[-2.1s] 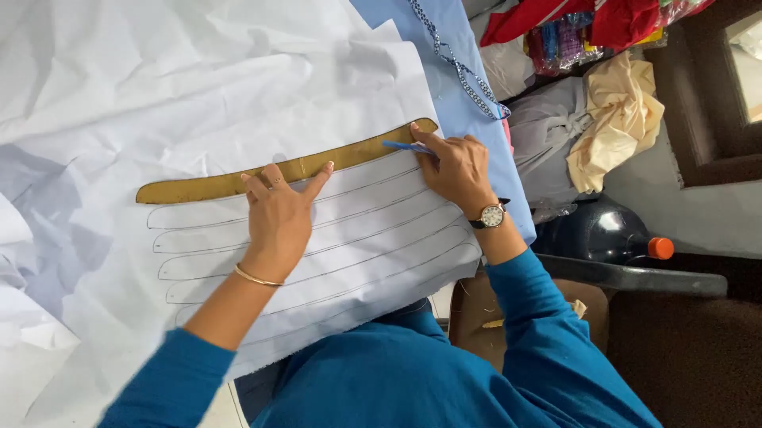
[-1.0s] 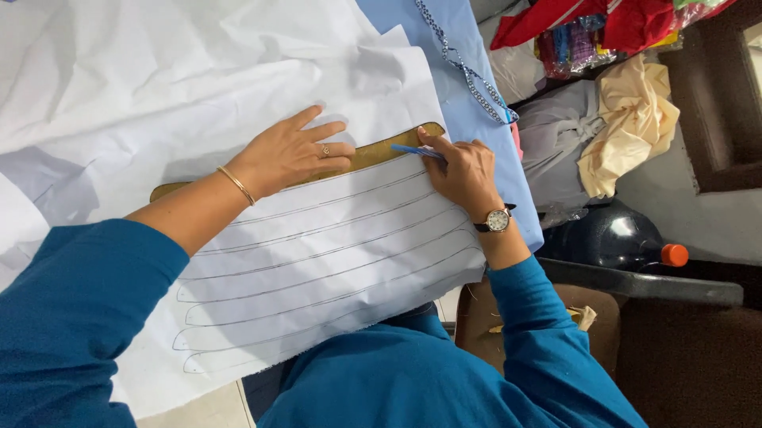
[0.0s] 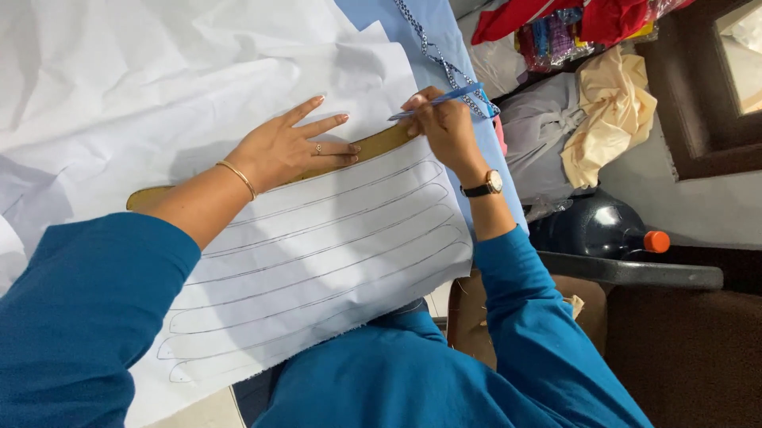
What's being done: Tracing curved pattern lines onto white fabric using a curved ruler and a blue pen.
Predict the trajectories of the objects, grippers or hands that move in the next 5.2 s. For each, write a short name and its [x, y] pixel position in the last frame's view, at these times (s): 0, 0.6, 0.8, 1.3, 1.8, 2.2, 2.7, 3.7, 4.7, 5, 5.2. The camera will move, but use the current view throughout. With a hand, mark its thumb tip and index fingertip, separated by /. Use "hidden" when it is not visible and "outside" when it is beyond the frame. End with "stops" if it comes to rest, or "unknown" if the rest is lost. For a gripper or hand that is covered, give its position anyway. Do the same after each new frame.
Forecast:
blue pen: [437, 101] [418, 109] [425, 106] [452, 108] [450, 120] [449, 116] [450, 115] [441, 109] [439, 112] [443, 115] [444, 120]
right hand: [416, 99]/[402, 110] [394, 116]/[390, 126] [399, 113]/[398, 120] [425, 105]/[427, 121] [427, 113]/[431, 124] [428, 113]/[434, 126] [428, 114]/[439, 132] [420, 108]/[428, 121] [415, 111]/[420, 116] [420, 114]/[428, 120] [422, 118]/[428, 124]

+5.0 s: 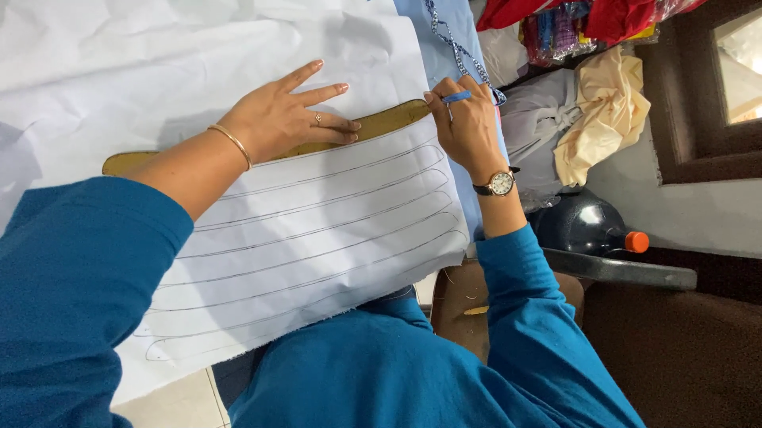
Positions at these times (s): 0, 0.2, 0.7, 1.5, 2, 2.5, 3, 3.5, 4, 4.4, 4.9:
blue pen: [452, 97] [453, 102] [449, 100] [462, 136] [453, 138] [456, 128] [492, 112] [471, 104] [462, 109] [430, 111] [455, 88]
left hand: [279, 129]/[355, 142] [281, 127]/[355, 142] [276, 124]/[357, 142] [287, 122]/[354, 140] [280, 110]/[363, 137] [284, 112]/[367, 132] [286, 107]/[366, 135] [288, 110]/[364, 136] [291, 116]/[367, 136] stops
right hand: [429, 94]/[436, 102] [430, 99]/[436, 106] [427, 98]/[435, 107] [449, 103]/[433, 99] [446, 111]/[437, 112] [447, 111]/[437, 114] [476, 99]/[450, 83] [451, 94]/[445, 116] [439, 99]/[440, 110] [408, 108]/[412, 120] [433, 92]/[449, 117]

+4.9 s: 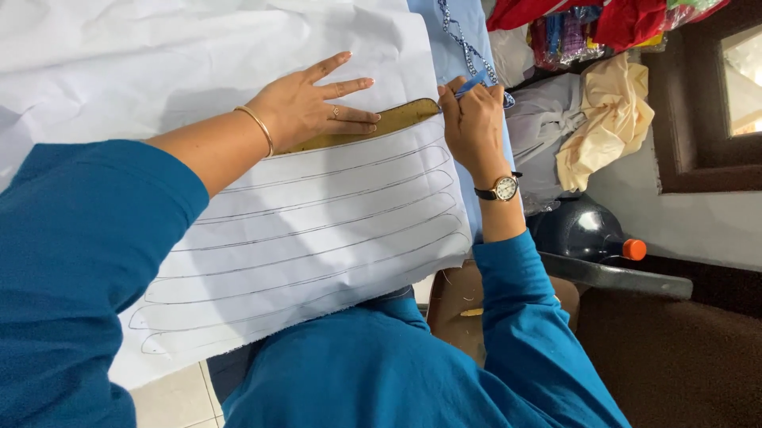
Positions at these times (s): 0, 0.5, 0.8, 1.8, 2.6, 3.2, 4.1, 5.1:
curved golden-brown ruler: [307, 144] [308, 144] [308, 143] [301, 142] [299, 142] [298, 141] [297, 143] [326, 134]
blue pen: [466, 88] [446, 101] [436, 106] [415, 117] [417, 123] [349, 144] [356, 137] [303, 155]
left hand: [295, 110]/[372, 134] [294, 108]/[372, 134] [290, 108]/[372, 132] [283, 108]/[373, 132] [285, 106]/[372, 130] [289, 122]/[373, 128] [285, 113]/[369, 126] [299, 135]/[371, 129]
right hand: [443, 90]/[458, 117] [418, 98]/[424, 126] [410, 107]/[413, 141] [405, 110]/[387, 129] [409, 122]/[403, 132] [336, 147]/[339, 144] [339, 140]/[343, 151] [291, 156]/[288, 151]

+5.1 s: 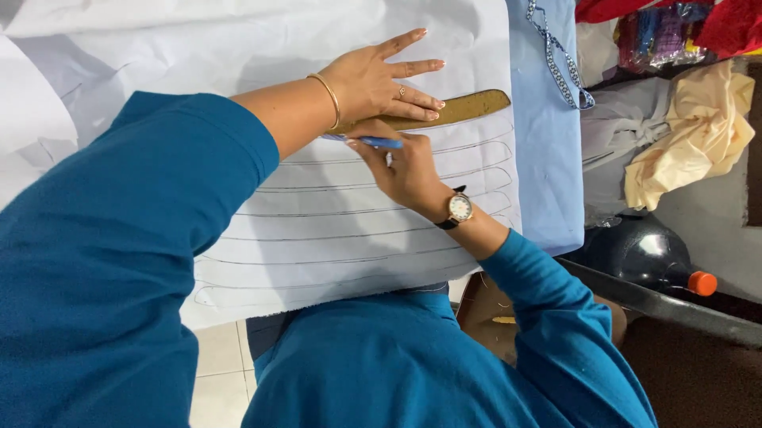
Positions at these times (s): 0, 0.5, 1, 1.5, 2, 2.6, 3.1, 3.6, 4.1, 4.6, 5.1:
curved golden-brown ruler: [387, 121] [364, 126] [364, 125] [359, 126] [359, 124] [346, 120] [335, 120] [336, 119] [334, 120] [329, 118] [314, 124]
blue pen: [364, 141] [327, 150] [322, 141] [441, 146] [464, 124] [465, 120] [462, 121] [464, 118] [465, 117] [464, 78] [263, 105]
left hand: [360, 120]/[433, 121] [357, 107]/[437, 121] [357, 105]/[438, 121] [354, 88]/[433, 121] [348, 85]/[434, 118] [328, 86]/[357, 121] [333, 152]/[355, 118] [350, 147]/[333, 111] [343, 159]/[320, 122] [339, 167]/[320, 123] [341, 166]/[324, 129]
right hand: [353, 141]/[351, 136] [312, 149]/[308, 136] [309, 145]/[324, 153] [447, 141]/[436, 141] [470, 110]/[476, 130] [468, 112]/[469, 109] [460, 111]/[468, 121] [461, 109]/[469, 120] [460, 109]/[468, 124] [451, 89]/[481, 109] [242, 115]/[246, 109]

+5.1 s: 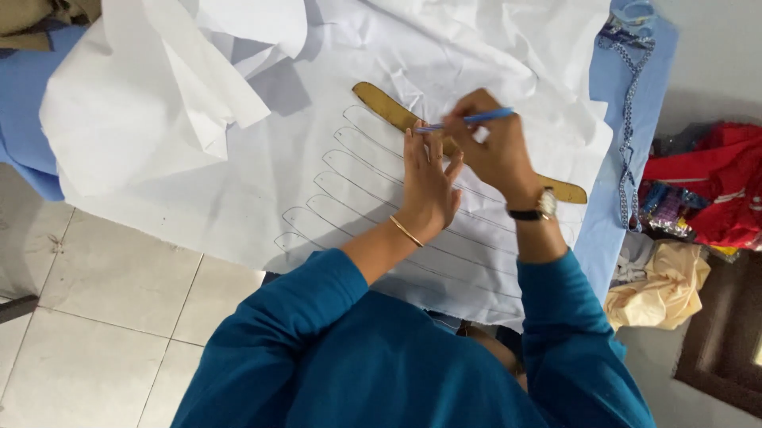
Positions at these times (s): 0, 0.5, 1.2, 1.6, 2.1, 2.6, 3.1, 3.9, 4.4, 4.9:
curved golden-brown ruler: [455, 149] [455, 148] [486, 159] [487, 159] [500, 166] [497, 163] [495, 161] [489, 158] [478, 151] [477, 154]
blue pen: [467, 120] [437, 121] [418, 107] [401, 107] [434, 130] [430, 141] [421, 137] [415, 139] [395, 120] [392, 110]
left hand: [461, 191]/[457, 156] [455, 190]/[454, 163] [453, 190]/[450, 160] [453, 192]/[445, 167] [457, 190]/[445, 149] [453, 191]/[441, 154] [453, 190]/[442, 150] [453, 191]/[438, 151] [447, 193]/[437, 160] [447, 193]/[440, 159]
right hand: [443, 118]/[450, 116] [423, 120]/[424, 125] [404, 108]/[403, 108] [387, 104]/[384, 107] [415, 127]/[419, 130] [412, 136]/[414, 137] [410, 133]/[406, 133] [402, 134]/[399, 136] [385, 119]/[379, 119] [382, 108]/[372, 108]

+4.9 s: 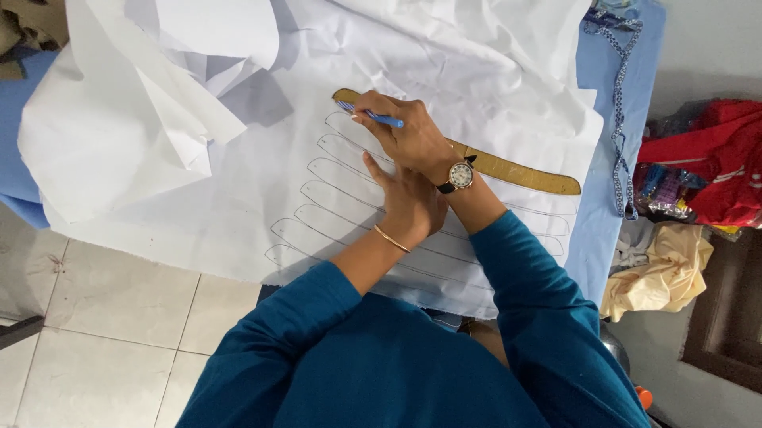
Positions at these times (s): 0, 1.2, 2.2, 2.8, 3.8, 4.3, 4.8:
curved golden-brown ruler: [462, 153] [465, 153] [510, 203] [520, 124] [484, 122] stops
blue pen: [371, 115] [381, 116] [581, 208] [569, 246] [467, 178] [391, 107] [388, 109]
left hand: [437, 193]/[428, 158] [439, 195]/[425, 158] [498, 239]/[505, 200] [483, 149]/[501, 107] [339, 170]/[324, 129] [336, 157]/[326, 117] [336, 155]/[324, 120]
right hand: [361, 114]/[351, 115] [363, 114]/[366, 118] [576, 194]/[560, 182] [556, 236]/[566, 222] [433, 171]/[437, 147] [360, 115]/[358, 111] [356, 116]/[353, 111]

